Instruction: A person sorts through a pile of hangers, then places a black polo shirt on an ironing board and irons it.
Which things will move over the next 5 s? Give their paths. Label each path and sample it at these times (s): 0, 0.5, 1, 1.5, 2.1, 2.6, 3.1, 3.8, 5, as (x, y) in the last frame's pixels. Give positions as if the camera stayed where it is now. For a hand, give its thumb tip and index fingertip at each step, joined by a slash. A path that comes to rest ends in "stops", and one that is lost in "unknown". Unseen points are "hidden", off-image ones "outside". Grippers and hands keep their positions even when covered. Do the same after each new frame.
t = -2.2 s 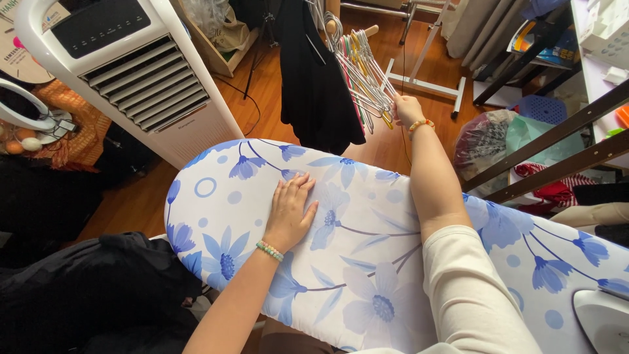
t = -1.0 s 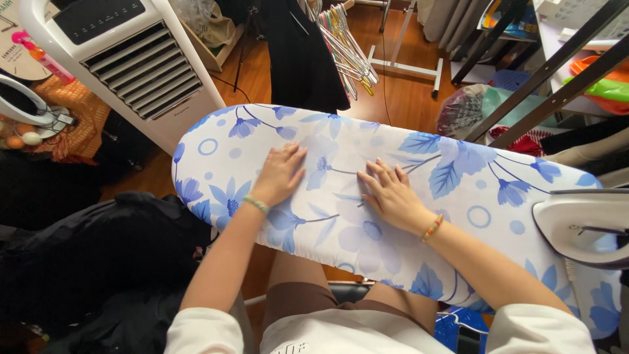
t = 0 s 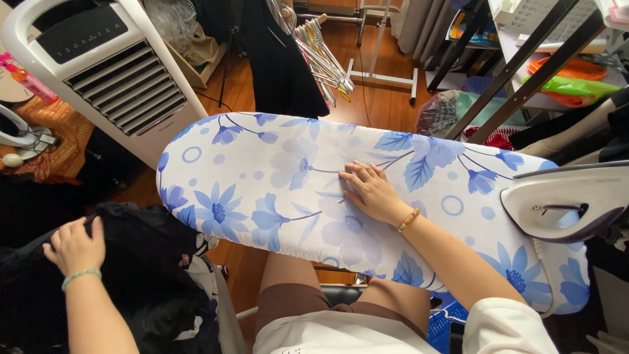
black polo shirt with white sleeve stripes: hidden hidden hidden hidden (172, 320) (172, 320) (172, 320) (144, 301) (174, 259)
large plain black garment: (113, 265) (113, 262) (111, 268) (80, 277) (80, 274) (78, 272) (78, 260) (146, 237) (146, 237)
left hand: (98, 217)/(86, 217) (51, 226)/(56, 231) (132, 220)/(127, 239) (204, 217)/(198, 227) (189, 298)/(141, 307) unknown
right hand: (345, 192)/(339, 176) (346, 191)/(341, 176) (340, 192)/(336, 176) (197, 260)/(192, 233) (197, 233)/(185, 240) (155, 210)/(146, 218) (165, 219)/(154, 221) (198, 264)/(202, 264) (152, 200)/(163, 191)

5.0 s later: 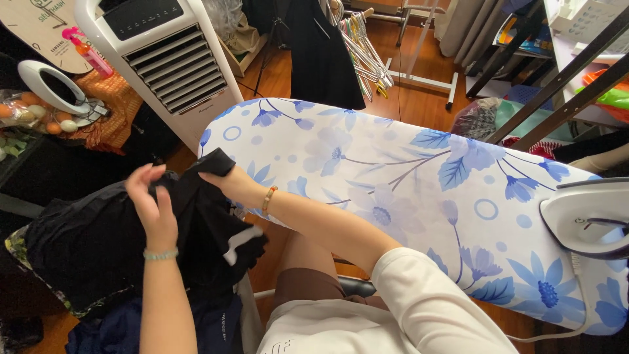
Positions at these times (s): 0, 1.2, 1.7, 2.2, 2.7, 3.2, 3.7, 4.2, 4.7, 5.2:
black polo shirt with white sleeve stripes: (211, 226) hidden (360, 155) (366, 156) (369, 188) (374, 217) (380, 216) stops
white and purple steam iron: (592, 218) (592, 218) (592, 218) (592, 218) (592, 218) (592, 218) (592, 218) (627, 218) (626, 217) (624, 210)
left hand: (169, 186)/(155, 170) (184, 258)/(165, 257) (299, 155)/(298, 150) (336, 115)/(330, 115) (399, 257)/(412, 246) (371, 221)/(380, 194) (374, 245)/(390, 223) (387, 240)/(395, 217) stops

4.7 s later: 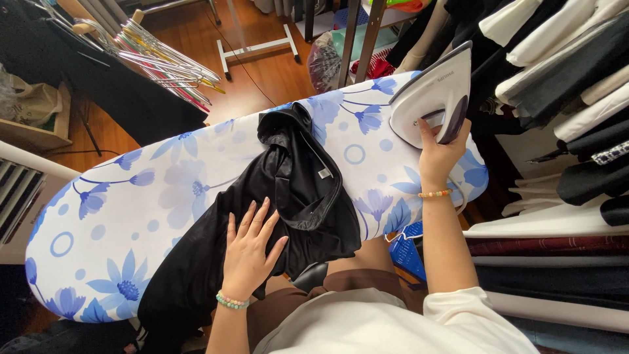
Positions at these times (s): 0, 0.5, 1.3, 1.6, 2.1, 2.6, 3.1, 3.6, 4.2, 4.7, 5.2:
white and purple steam iron: (434, 101) (430, 96) (394, 114) (391, 115) (391, 115) (395, 94) (398, 98) stops
right hand: (420, 121)/(447, 114) (415, 119)/(447, 110) (412, 123)/(417, 103) (404, 121)/(411, 102) (403, 124)/(412, 104) (408, 110)/(415, 95) (408, 116)/(416, 121) (414, 117)/(417, 121) (413, 119)/(417, 118) (412, 131)/(415, 118) (398, 120)/(418, 120)

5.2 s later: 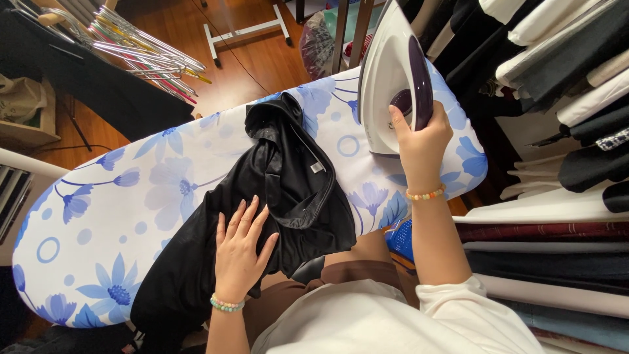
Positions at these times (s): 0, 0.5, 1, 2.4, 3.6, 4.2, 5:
black polo shirt with white sleeve stripes: (267, 209) (267, 209) (267, 209) (267, 209) (267, 209) (271, 213) (280, 219)
white and purple steam iron: (394, 84) (388, 83) (390, 84) (391, 89) (444, 94) (440, 98) (440, 98)
left hand: (276, 234)/(268, 207) (276, 235)/(268, 208) (275, 234)/(268, 208) (274, 235)/(267, 208) (266, 230)/(260, 207) (229, 221)/(212, 206) (276, 272)/(278, 268)
right hand: (392, 109)/(413, 108) (385, 112)/(408, 99) (385, 113)/(409, 107) (394, 118)/(416, 105) (444, 120)/(459, 119) (382, 177)/(397, 166) (305, 199)/(313, 188)

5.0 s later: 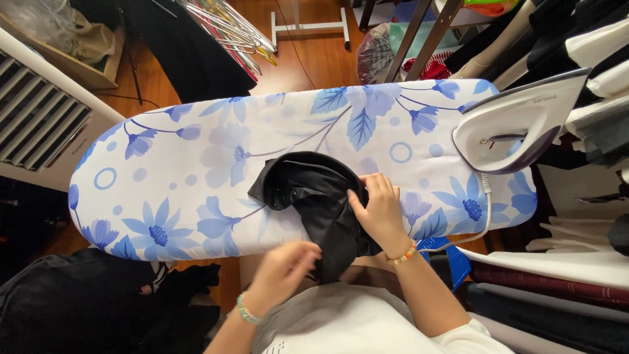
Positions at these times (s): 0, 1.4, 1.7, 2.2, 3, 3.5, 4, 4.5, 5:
black polo shirt with white sleeve stripes: (319, 206) (321, 282) (324, 269) (324, 252) (308, 250) (280, 185) (261, 185) (234, 185) (242, 182)
left hand: (310, 254)/(312, 250) outside/(245, 322) (230, 304)/(216, 305) (251, 301)/(238, 288) (188, 254)/(188, 245) (171, 127)/(169, 138) (156, 122)/(147, 128) (108, 133)/(100, 134) (134, 130)/(127, 128)
right hand: (350, 193)/(358, 185) (399, 236)/(383, 234) (400, 245)/(404, 238) (412, 195)/(406, 200) (411, 187)/(416, 192) (348, 98)/(356, 96) (323, 104)/(335, 100) (332, 132)/(348, 129) (358, 114)/(373, 114)

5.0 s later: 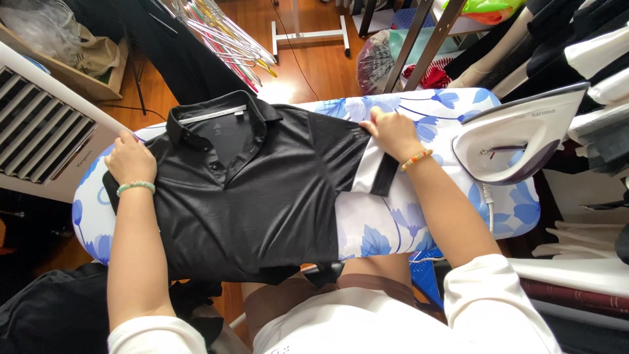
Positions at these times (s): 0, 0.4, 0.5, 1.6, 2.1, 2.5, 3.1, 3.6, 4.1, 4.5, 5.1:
black polo shirt with white sleeve stripes: (246, 192) (253, 190) (253, 189) (268, 191) stops
white and purple steam iron: (513, 136) (513, 136) (513, 136) (513, 136) (513, 136) (513, 136) (422, 147) (407, 172) (436, 167) (372, 170) (379, 189)
left hand: (138, 141)/(132, 141) (142, 140)/(139, 144) (142, 139)/(139, 143) (322, 141)/(323, 118) (318, 136)/(319, 115) (305, 128)/(306, 107) (302, 129)/(299, 109) (302, 131)/(299, 111) (298, 127)/(295, 107) (292, 123)/(289, 105) (291, 124)/(288, 106)
right hand: (361, 123)/(376, 122) (369, 161)/(377, 150) (367, 184)/(375, 172) (376, 190)/(391, 157) (373, 182)/(394, 151) (503, 170)/(540, 170) (422, 150)/(447, 140) (393, 157)/(423, 157) (427, 159)/(459, 157) (355, 160)/(381, 152) (362, 179)/(389, 171)

